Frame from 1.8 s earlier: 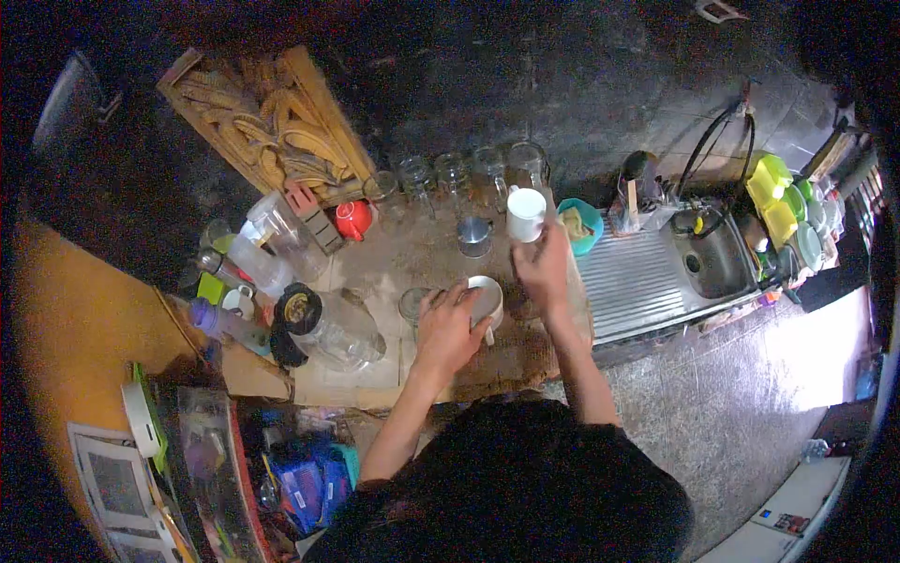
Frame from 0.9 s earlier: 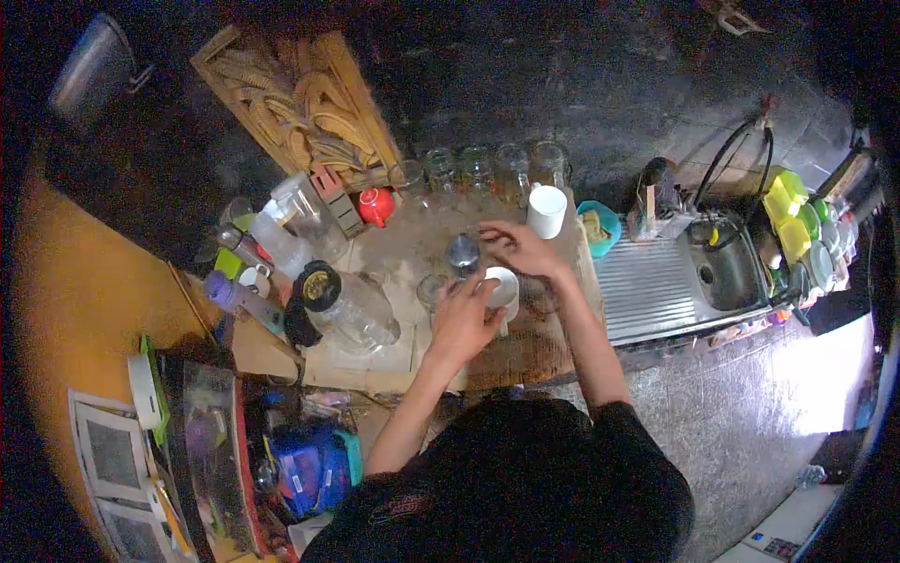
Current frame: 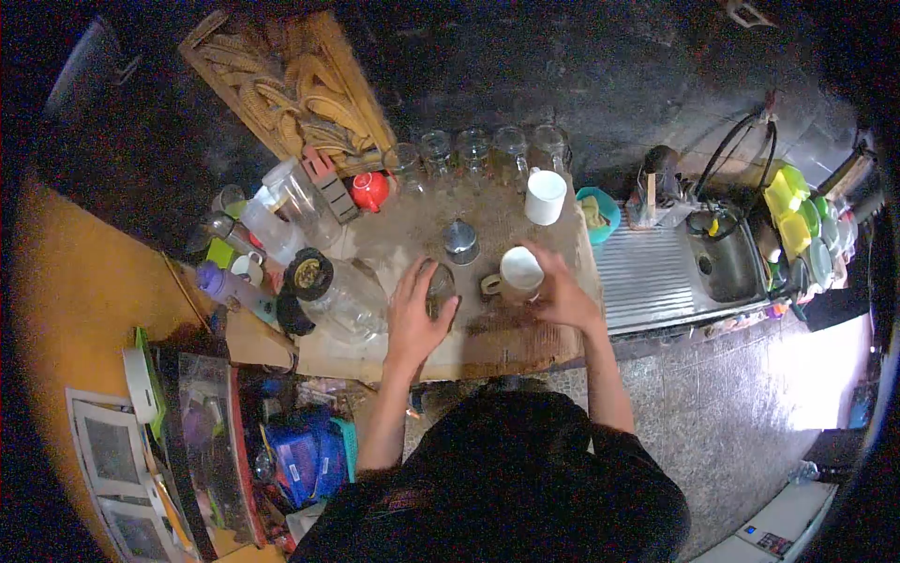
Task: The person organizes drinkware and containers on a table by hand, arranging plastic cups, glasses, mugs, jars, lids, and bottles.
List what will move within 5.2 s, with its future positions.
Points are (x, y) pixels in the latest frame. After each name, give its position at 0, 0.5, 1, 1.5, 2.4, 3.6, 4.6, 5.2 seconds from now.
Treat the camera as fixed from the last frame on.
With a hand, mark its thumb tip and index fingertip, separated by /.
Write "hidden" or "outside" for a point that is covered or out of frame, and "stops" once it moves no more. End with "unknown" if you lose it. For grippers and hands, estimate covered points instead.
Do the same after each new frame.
white mug: (520, 273) (506, 203) (493, 193) (499, 199) stops
small steel cup: (460, 241) (460, 241) (460, 241) (459, 238) (518, 284) (470, 226) (463, 193) (460, 202)
small clear glass: (439, 287) (435, 285) (435, 285) (434, 284) (443, 288) (412, 210) (419, 203) (426, 207)
left hand: (453, 300)/(433, 264) (440, 296)/(428, 265) (441, 296)/(428, 264) (440, 295)/(426, 262) (452, 299)/(434, 255) (432, 207)/(391, 201) (438, 217)/(402, 197) (447, 236)/(406, 209)
right hand: (529, 305)/(526, 245) (499, 222)/(530, 186) (482, 206)/(514, 185) (457, 251)/(471, 213) (510, 301)/(528, 264) (467, 241)/(474, 205) (454, 217)/(460, 194) (499, 305)/(498, 279)

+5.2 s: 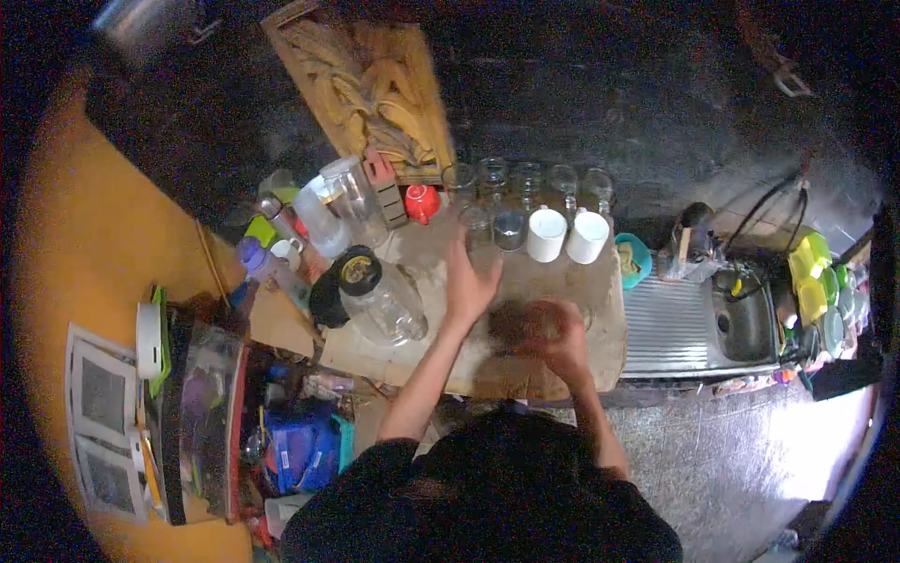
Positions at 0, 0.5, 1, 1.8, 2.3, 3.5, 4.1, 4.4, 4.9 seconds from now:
clear blender jar with black base: (381, 296) (381, 296) (375, 300) (559, 287) (586, 272) (575, 275) stops
round black lid: (328, 301) (328, 301) (328, 301) (328, 301) (328, 301) (328, 301) (331, 293) (333, 291) (370, 297)
left hand: (494, 259)/(462, 226) (397, 359)/(387, 348) (392, 336)/(337, 297) (546, 336)/(526, 268) (580, 322)/(561, 244) (340, 327)/(314, 309) (341, 335)/(322, 314) (344, 339)/(328, 317) (360, 327)/(346, 301)
right hand: (533, 331)/(536, 307) (467, 338)/(466, 325) (395, 331)/(398, 323) (557, 335)/(556, 334) (584, 314)/(580, 312) (363, 312)/(372, 289) (353, 298)/(369, 289) (351, 299)/(367, 291) (408, 321)/(418, 307)

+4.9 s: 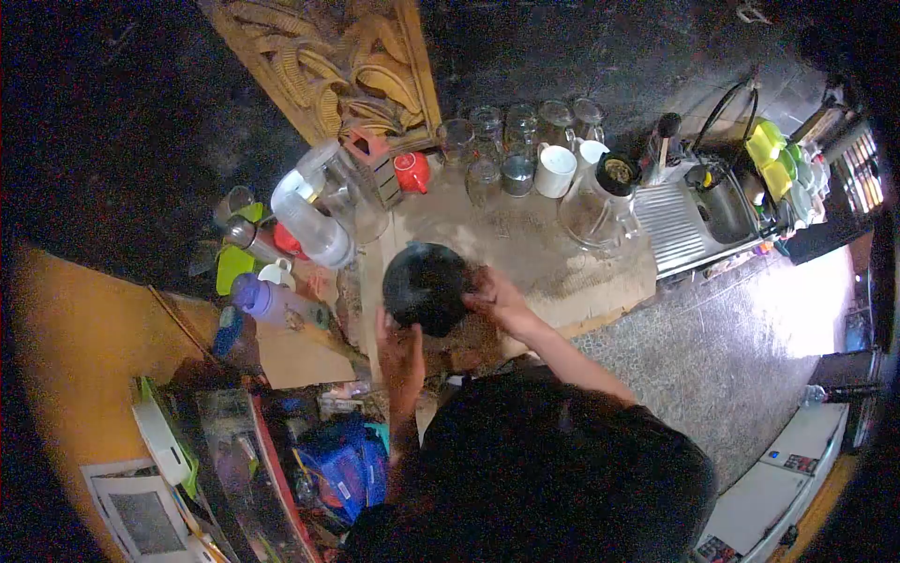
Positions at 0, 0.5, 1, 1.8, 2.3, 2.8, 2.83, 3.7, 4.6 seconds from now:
round black lid: (426, 289) (523, 235) (534, 230) (519, 235) stops
tall clear plastic jar: (347, 189) (347, 189) (347, 189) (347, 189) (347, 189) (341, 196) (342, 195) (361, 239) (360, 240)
box grater with pink handle: (375, 165) (375, 165) (375, 165) (375, 165) (375, 165) (375, 165) (375, 165) (367, 169) (422, 182)
left hand: (416, 325)/(383, 304) (504, 257)/(488, 233) (522, 256)/(502, 240) (411, 302)/(409, 295) (397, 299)/(395, 300) (399, 305)/(397, 298) (396, 304)/(390, 296) (388, 269)/(336, 260) (390, 269)/(333, 263)
right hand: (463, 298)/(464, 281) (557, 264)/(558, 245) (568, 266)/(570, 239) (457, 298)/(445, 292) (342, 193)/(332, 160) (322, 228)/(324, 179) (325, 229)/(327, 178) (365, 153)/(380, 140) (429, 147)/(430, 137)

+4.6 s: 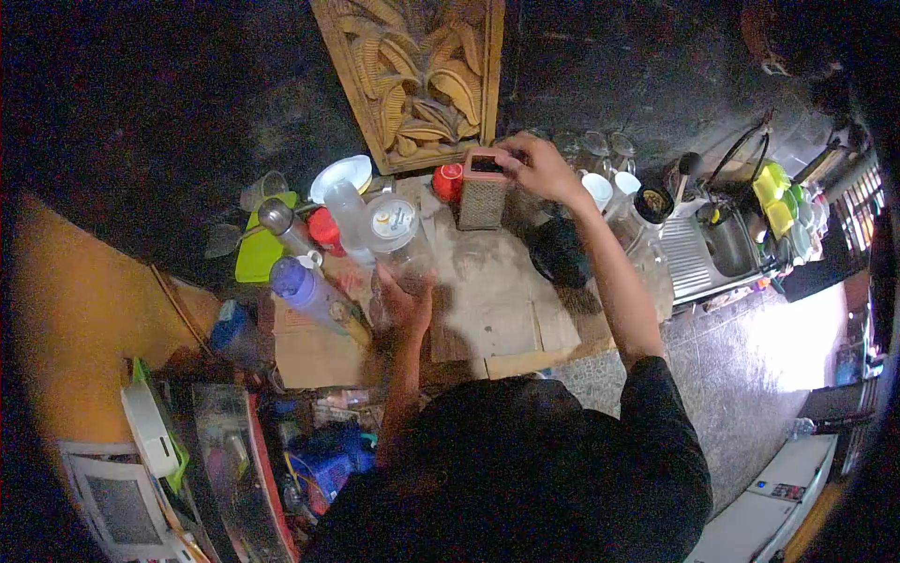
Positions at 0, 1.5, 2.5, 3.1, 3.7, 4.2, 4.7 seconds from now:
tall clear plastic jar: (399, 242) (405, 214) (403, 209) stops
box grater with pink handle: (484, 190) (409, 161) stops
red cup: (447, 182) (447, 182) (453, 181) (451, 182) (537, 286) (628, 311) (640, 305)
left hand: (435, 273)/(374, 261) (431, 248)/(383, 227) (437, 247)/(387, 236) (461, 283)/(456, 273) (501, 250)/(497, 242) (662, 277)/(655, 210) (667, 267)/(659, 204)
right hand: (499, 157)/(499, 148) (443, 172)/(443, 151) (468, 209)/(474, 199) (461, 193)/(473, 199) (562, 315)/(564, 311) (640, 345)/(642, 338) (656, 334)/(656, 327)

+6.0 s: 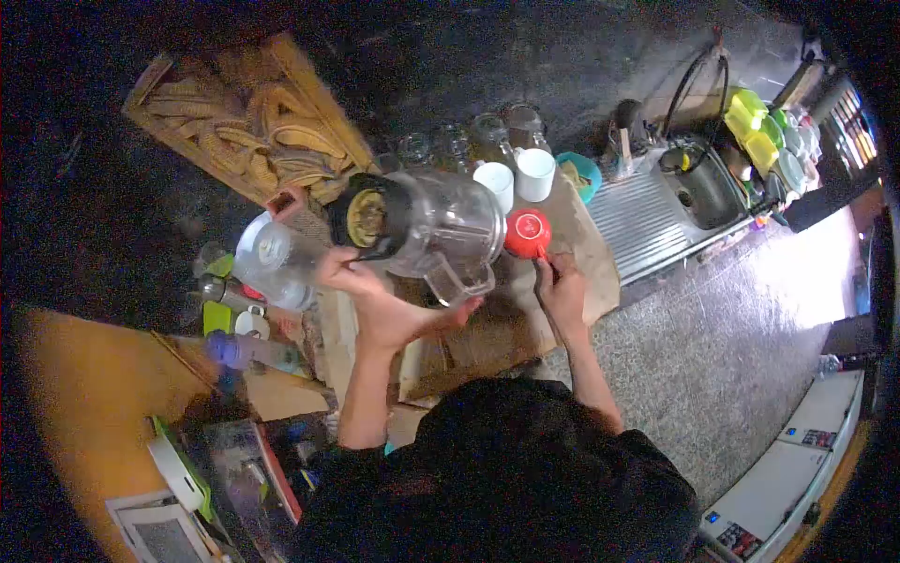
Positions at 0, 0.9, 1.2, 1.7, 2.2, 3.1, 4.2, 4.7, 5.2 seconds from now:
clear blender jar with black base: (422, 225) (449, 287) (470, 281) (423, 266) (358, 226) stops
round black lid: (464, 259) (464, 259) (464, 259) (365, 291) (331, 338) (432, 294) (455, 256) stops
red cup: (527, 234) (510, 241) (510, 241) (510, 241) (510, 241) (510, 241) (500, 243) (485, 252) (485, 252)
left hand: (466, 290)/(354, 248) (465, 335)/(413, 284) (460, 329)/(410, 264) (368, 332)/(353, 319) (307, 377)/(303, 362) (385, 323)/(382, 319) (418, 313)/(401, 288) (325, 372)/(318, 363) (273, 371)/(241, 359)
right hand: (543, 260)/(546, 257) (459, 358)/(460, 331) (492, 337)/(493, 319) (445, 300)/(453, 295) (367, 249)/(373, 248) (446, 304)/(455, 291) (519, 267)/(531, 256) (365, 356)/(358, 348) (354, 380)/(345, 374)

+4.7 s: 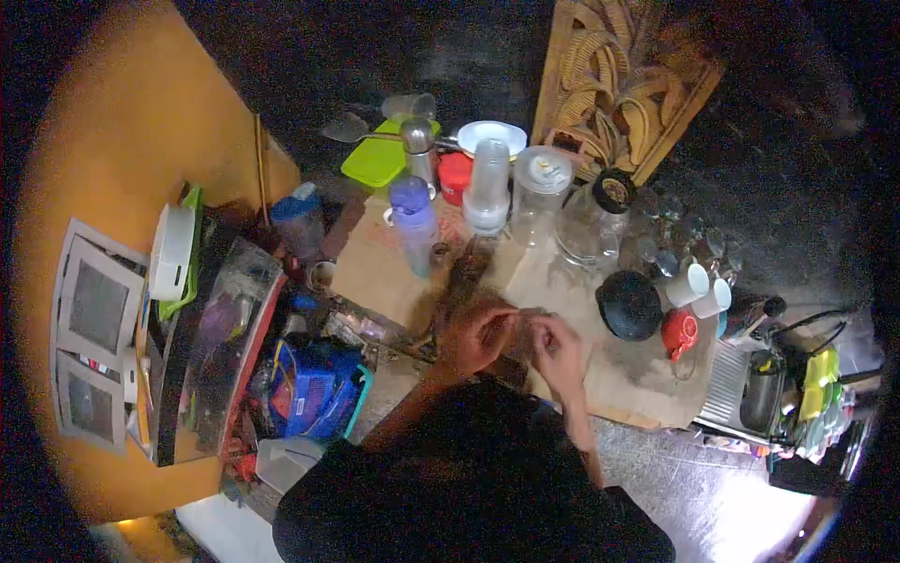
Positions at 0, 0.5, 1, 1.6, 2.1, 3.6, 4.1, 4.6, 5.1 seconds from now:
purple-capped water bottle: (413, 221) (416, 224) (415, 194) (429, 181) (434, 183) stops
stack of small white plates: (491, 138) (491, 138) (491, 138) (491, 138) (491, 138) (487, 121) (555, 61) (623, 185) (617, 178)
left hand: (509, 320)/(511, 306) (427, 266)/(400, 227) (447, 226)/(420, 202) (452, 218)/(416, 196) (455, 223)/(414, 193) (417, 289)/(418, 290) (433, 320)/(429, 307) (469, 327)/(473, 315) (487, 334)/(488, 331)
right hand: (541, 330)/(539, 319) (510, 341)/(503, 329) (521, 346)/(517, 333) (519, 339)/(513, 329) (517, 334)/(510, 327) (481, 129)/(481, 109) (573, 98)/(556, 41) (620, 227)/(613, 189) (622, 220)/(616, 180)

